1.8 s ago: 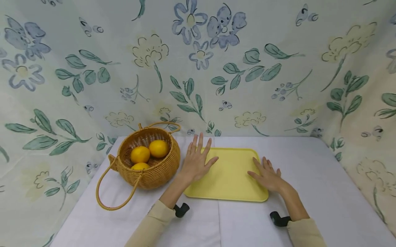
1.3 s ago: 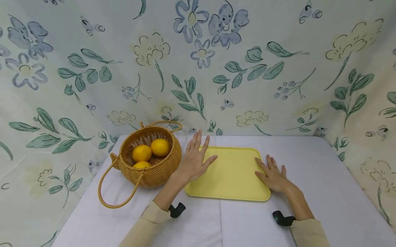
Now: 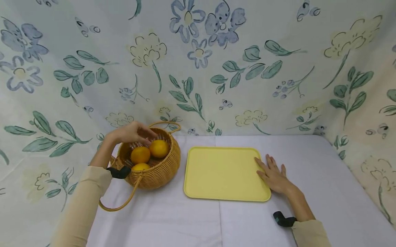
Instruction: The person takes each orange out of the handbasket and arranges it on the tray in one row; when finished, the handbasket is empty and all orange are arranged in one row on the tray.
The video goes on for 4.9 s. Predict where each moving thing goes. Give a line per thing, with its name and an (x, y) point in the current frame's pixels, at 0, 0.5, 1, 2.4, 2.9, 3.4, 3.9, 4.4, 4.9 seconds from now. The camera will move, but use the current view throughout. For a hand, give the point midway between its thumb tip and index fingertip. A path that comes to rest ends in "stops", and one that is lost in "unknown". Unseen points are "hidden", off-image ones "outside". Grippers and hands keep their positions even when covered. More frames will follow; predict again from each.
orange: (159, 149) (159, 149) (159, 149) (156, 154) (158, 148) (154, 144) (162, 138) (192, 138) (212, 148)
left hand: (156, 140) (160, 139) (164, 144) (163, 149) (164, 143) (160, 138) (166, 132) (197, 135) (219, 148)

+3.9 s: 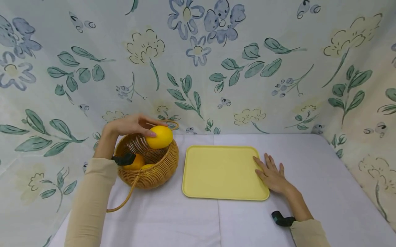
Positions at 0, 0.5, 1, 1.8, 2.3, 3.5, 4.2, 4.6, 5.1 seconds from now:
orange: (160, 137) (190, 138) (211, 148) (206, 153) (206, 151) (206, 152) (202, 151) (200, 151) (198, 149)
left hand: (164, 131) (196, 135) (218, 147) (213, 154) (215, 151) (215, 153) (209, 152) (208, 151) (204, 149)

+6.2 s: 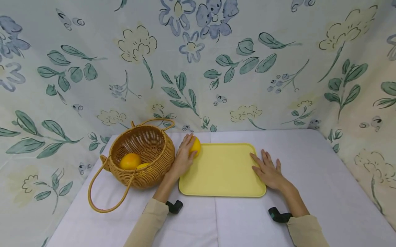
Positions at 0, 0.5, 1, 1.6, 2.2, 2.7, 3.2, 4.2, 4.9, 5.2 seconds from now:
left hand: (199, 144) (199, 144) (199, 143) (200, 141) (178, 132) (150, 133) (144, 135) (142, 155) (142, 159) (143, 159)

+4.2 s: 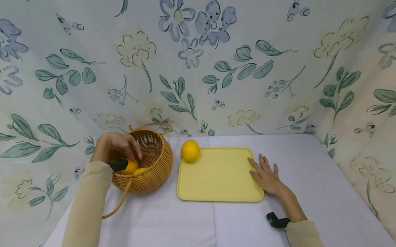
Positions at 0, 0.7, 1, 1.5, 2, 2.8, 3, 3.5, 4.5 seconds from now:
orange: (129, 166) (131, 167) (131, 166) (132, 166) (139, 157) (142, 154) (143, 153) stops
left hand: (140, 159) (140, 163) (141, 163) (142, 164) (150, 152) (151, 148) stops

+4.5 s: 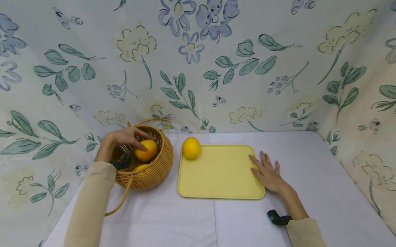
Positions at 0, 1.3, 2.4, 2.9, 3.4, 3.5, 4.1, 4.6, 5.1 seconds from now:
orange: (146, 150) (148, 123) (197, 133) (212, 141) (215, 146) (215, 146) (212, 148) stops
left hand: (153, 144) (149, 116) (203, 127) (220, 137) (224, 143) (224, 144) (218, 143) (217, 143) (213, 143)

